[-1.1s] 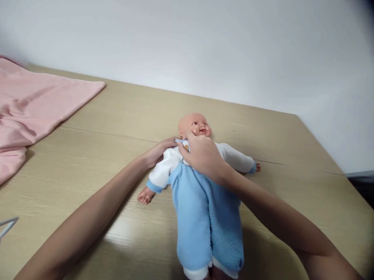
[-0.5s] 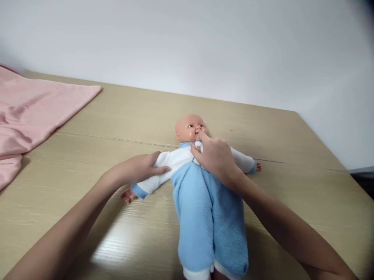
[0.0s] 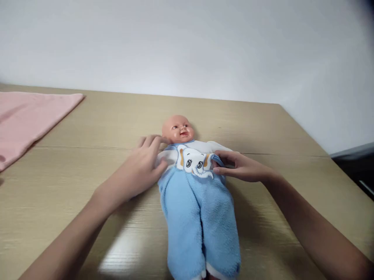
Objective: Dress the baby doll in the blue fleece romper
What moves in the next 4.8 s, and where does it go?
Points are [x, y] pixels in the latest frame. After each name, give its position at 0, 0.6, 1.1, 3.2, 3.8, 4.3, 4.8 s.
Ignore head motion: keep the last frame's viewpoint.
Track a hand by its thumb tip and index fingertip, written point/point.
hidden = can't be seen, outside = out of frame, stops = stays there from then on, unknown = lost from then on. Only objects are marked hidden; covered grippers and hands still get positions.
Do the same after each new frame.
baby doll in blue and white fleece romper: [196, 187] [191, 183] [196, 178] [193, 182] stops
left hand: [168, 157]/[170, 148] [222, 164]/[214, 165] [230, 167]/[231, 167] [205, 141]/[208, 137] [201, 144]/[205, 140] [197, 151]/[201, 151] [228, 175]/[219, 171]
right hand: [212, 171]/[216, 170] [229, 170]/[228, 150] [240, 166]/[241, 147] unknown

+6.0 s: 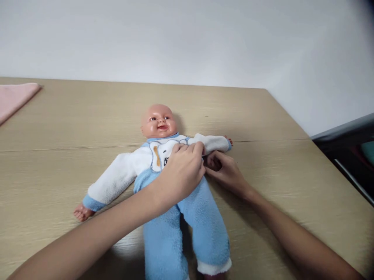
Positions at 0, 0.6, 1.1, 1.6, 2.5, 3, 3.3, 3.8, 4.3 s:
baby doll in blue and white fleece romper: [174, 185] [175, 183] [192, 177] [180, 170] [158, 169] stops
left hand: [199, 161]/[202, 155] [215, 147]/[218, 139] [254, 124]/[250, 109] [135, 60]/[186, 76] [76, 96]/[118, 103] [65, 99]/[118, 105] [80, 101]/[125, 107] [74, 102]/[127, 110] [88, 105]/[116, 112]
right hand: [203, 165]/[211, 165] [243, 139]/[249, 153] [242, 139]/[248, 151] [234, 142]/[239, 152] [184, 178]/[191, 175] [174, 179]/[187, 169] [175, 173]/[194, 170] [173, 156]/[179, 154] [190, 189]/[198, 182]

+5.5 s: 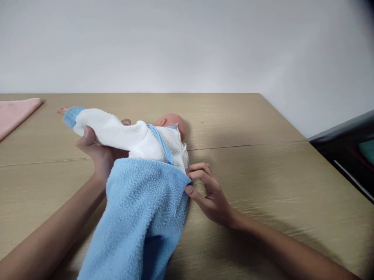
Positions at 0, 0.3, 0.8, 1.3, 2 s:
right hand: [186, 187]/[187, 182] [182, 186]/[184, 176] [185, 185]/[188, 184] [179, 197]/[188, 194] [177, 185]/[186, 182]

